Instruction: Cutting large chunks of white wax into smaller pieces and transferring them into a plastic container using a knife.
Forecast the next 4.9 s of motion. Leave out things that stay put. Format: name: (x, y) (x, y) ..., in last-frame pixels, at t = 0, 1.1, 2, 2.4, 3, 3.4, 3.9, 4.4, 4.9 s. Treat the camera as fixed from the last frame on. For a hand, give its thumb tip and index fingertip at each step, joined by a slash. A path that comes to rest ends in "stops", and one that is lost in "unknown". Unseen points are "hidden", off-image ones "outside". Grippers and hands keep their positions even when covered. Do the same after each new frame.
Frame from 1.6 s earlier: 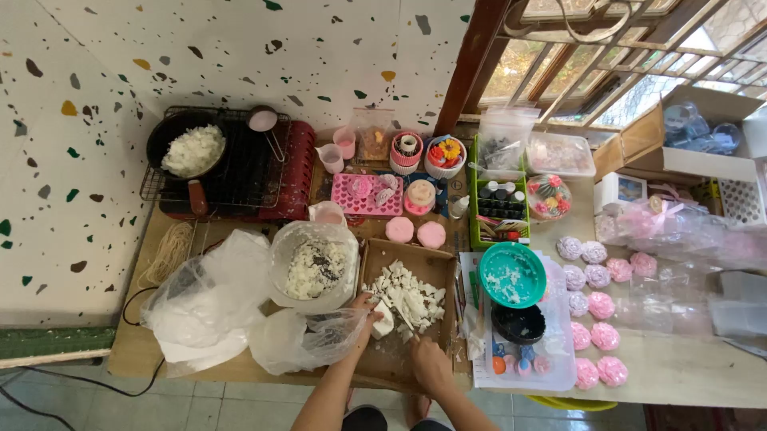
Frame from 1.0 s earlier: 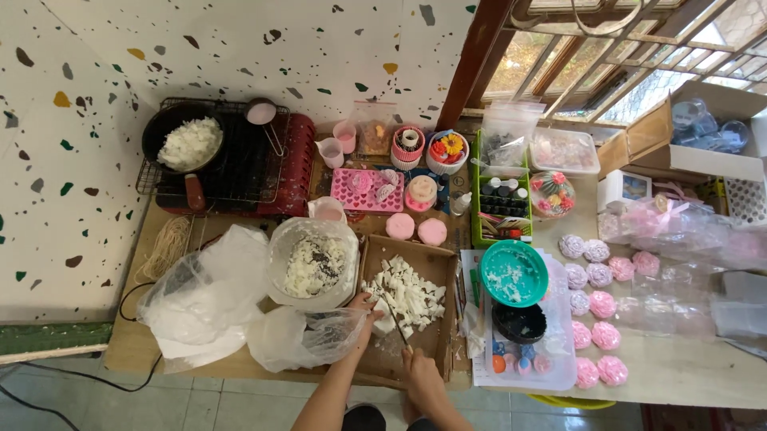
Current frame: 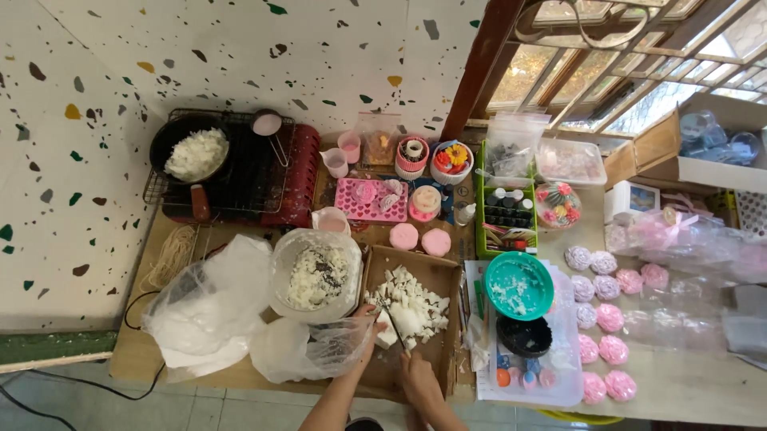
kitchen knife: (397, 332) (422, 332) (403, 337) (396, 329) (398, 333) (395, 333) (413, 334) (408, 337) (403, 337)
left hand: (385, 323)/(377, 309) (387, 321)/(370, 295) (380, 339)/(368, 309) (389, 337)/(368, 307) (390, 336)/(367, 299) (390, 343)/(365, 307) stops
right hand: (404, 353)/(412, 364) (424, 359)/(427, 370) (415, 357)/(426, 366) (407, 349)/(418, 360) (402, 350)/(410, 360) (403, 352)/(409, 364) (419, 351)/(426, 365) (415, 361)/(424, 375) (411, 359)/(419, 372)

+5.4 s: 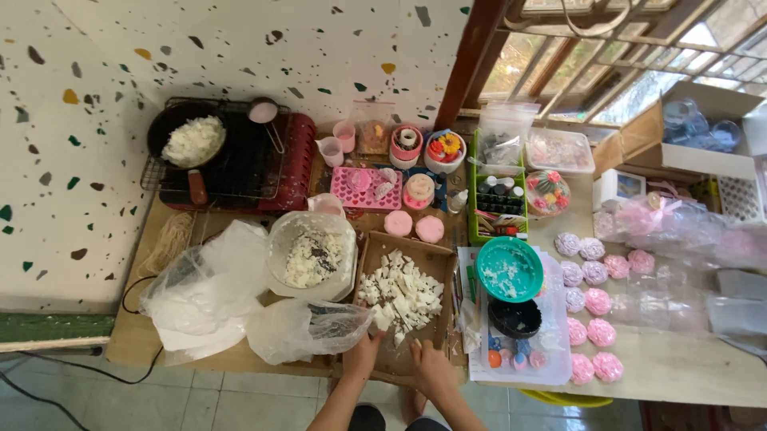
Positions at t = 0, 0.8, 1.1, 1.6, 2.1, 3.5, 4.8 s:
kitchen knife: (409, 329) (416, 304) (423, 304) (411, 300) (415, 305) (403, 323) (422, 355)
large white wax chunk: (380, 317) (378, 314) (379, 315) (379, 313) (376, 314) (381, 319) (399, 310)
left hand: (385, 331)/(364, 303) (375, 328)/(361, 301) (375, 331)/(361, 302) (375, 329)/(363, 303) (373, 323)/(365, 302) (388, 334)/(368, 301) (396, 325)/(393, 288)
right hand: (413, 344)/(424, 353) (446, 308)/(452, 302) (447, 308)/(453, 304) (428, 304)/(445, 305) (439, 313)/(447, 318) (410, 346)/(417, 361) (434, 388)/(443, 389)

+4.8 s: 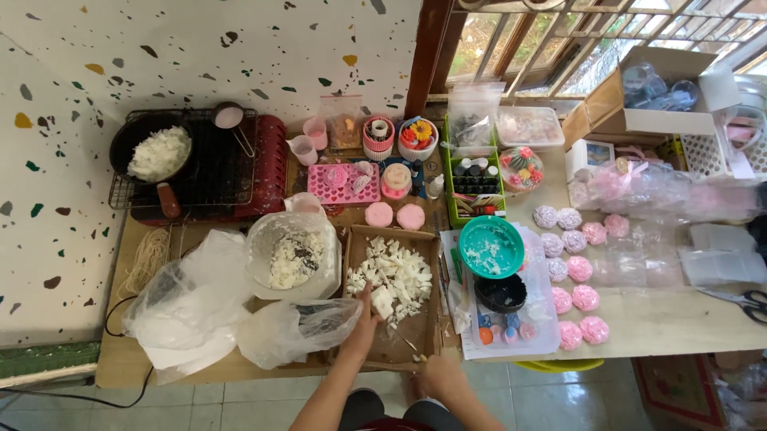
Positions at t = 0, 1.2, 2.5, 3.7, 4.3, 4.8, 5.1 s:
kitchen knife: (409, 344) (399, 327) (394, 324) (394, 324) (393, 315) (393, 326) (399, 333)
left hand: (379, 317)/(372, 281) (366, 304)/(348, 298) (374, 309)/(361, 314) (374, 305)/(358, 285) (381, 309)/(361, 286) (379, 307)/(381, 317) (384, 308)/(375, 320)
right hand: (422, 373)/(432, 373) (408, 353)/(417, 355) (407, 353)/(415, 358) (405, 350)/(416, 356) (400, 336)/(409, 347) (403, 354)/(413, 362) (406, 354)/(413, 360)

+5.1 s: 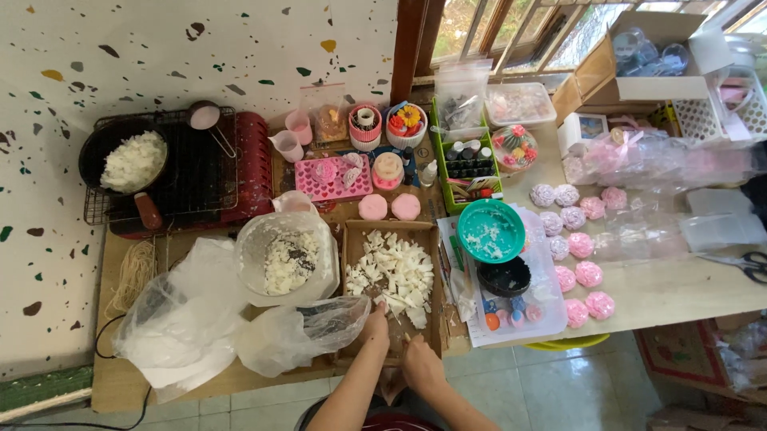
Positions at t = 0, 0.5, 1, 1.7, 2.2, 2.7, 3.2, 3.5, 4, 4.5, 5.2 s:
kitchen knife: (399, 323) (410, 298) (399, 326) (403, 331) (410, 329) (412, 325) (416, 309) (413, 303) (409, 309) (384, 318) (394, 307)
large white wax chunk: (383, 304) (382, 306) (379, 305) (379, 307) (381, 309) (382, 307) (379, 306) (378, 306) (375, 309) (365, 313) (371, 314)
left hand: (383, 300)/(373, 313) (378, 301)/(371, 308) (379, 303)/(372, 306) (377, 303)/(362, 305) (377, 304)/(368, 309) (376, 302)/(367, 305) (377, 303)/(364, 302) (376, 302)/(364, 301) (365, 307)/(362, 307) (364, 315)/(353, 304) (369, 318)/(354, 307)
right hand: (408, 344)/(415, 349) (422, 327)/(427, 343) (405, 353)/(412, 363) (411, 357)/(419, 364) (423, 364)/(429, 365) (424, 352)/(433, 363) (435, 309)/(455, 311) (433, 302)/(454, 307) (433, 311)/(452, 320) (400, 333)/(412, 339) (409, 325)/(418, 341)

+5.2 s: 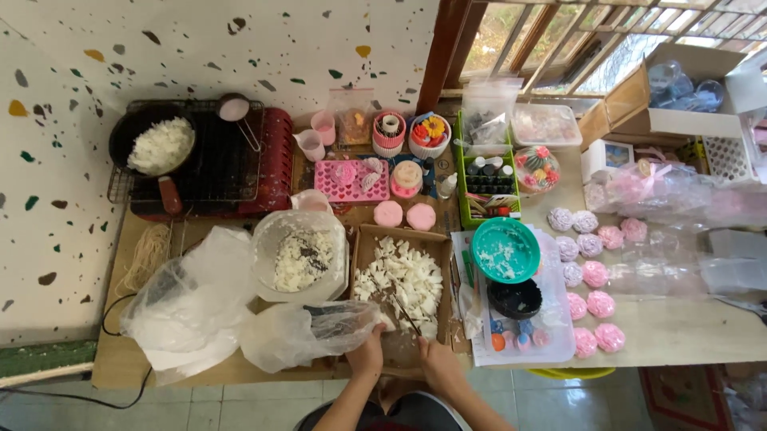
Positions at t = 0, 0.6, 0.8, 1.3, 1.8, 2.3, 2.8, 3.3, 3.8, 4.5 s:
kitchen knife: (407, 317) (404, 338) (403, 337) (407, 322) (398, 328) (393, 318) (398, 323) (407, 313) (400, 326) (402, 333)
large white wax chunk: (383, 322) (383, 321) (384, 319) (380, 308) (384, 307) (380, 309) (382, 307) (384, 308) (382, 308) hidden
left hand: (382, 325)/(367, 313) (382, 332)/(372, 321) (382, 330)/(374, 324) (368, 310)/(359, 295) (370, 315)/(373, 322) (373, 317)/(372, 317) (377, 319)/(377, 313) (383, 305)/(382, 308) (376, 318)/(377, 318) (369, 320)/(364, 318)
right hand: (421, 337)/(428, 353) (416, 356)/(426, 375) (411, 349)/(421, 367) (420, 336)/(428, 349) (407, 339)/(416, 358) (410, 334)/(418, 349) (408, 337)/(418, 353) (418, 329)/(420, 350) (408, 338)/(417, 358) (409, 341)/(420, 357)

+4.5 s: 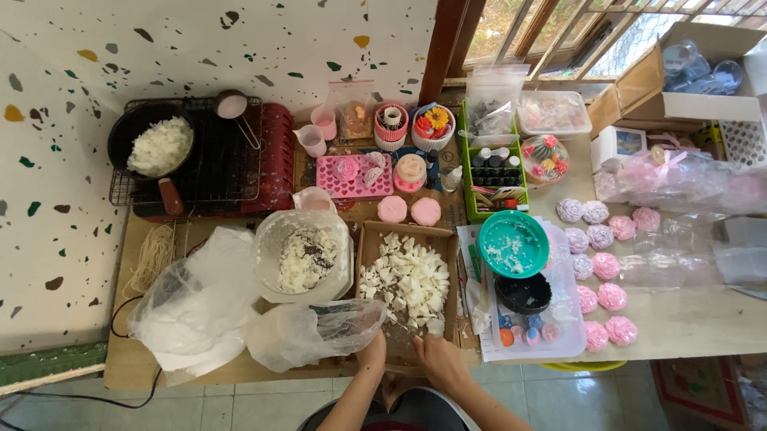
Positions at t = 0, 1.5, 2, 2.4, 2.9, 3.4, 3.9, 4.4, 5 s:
kitchen knife: (407, 329) (414, 306) (415, 305) (418, 315) (405, 325) (404, 332) (405, 325) stops
small clear plastic bag: (312, 333) (288, 333) (272, 338) stops
left hand: (374, 316)/(370, 314) (342, 313)/(340, 300) (315, 323)/(311, 314) (309, 325)/(305, 321) (307, 326)/(301, 318) (302, 329)/(296, 321) (305, 333)/(304, 323) (310, 333)/(307, 322) (313, 332)/(310, 323)
right hand: (415, 338)/(427, 354) (423, 322)/(431, 341) (427, 327)/(438, 343) (427, 345)/(433, 334) (418, 341)/(429, 359) stops

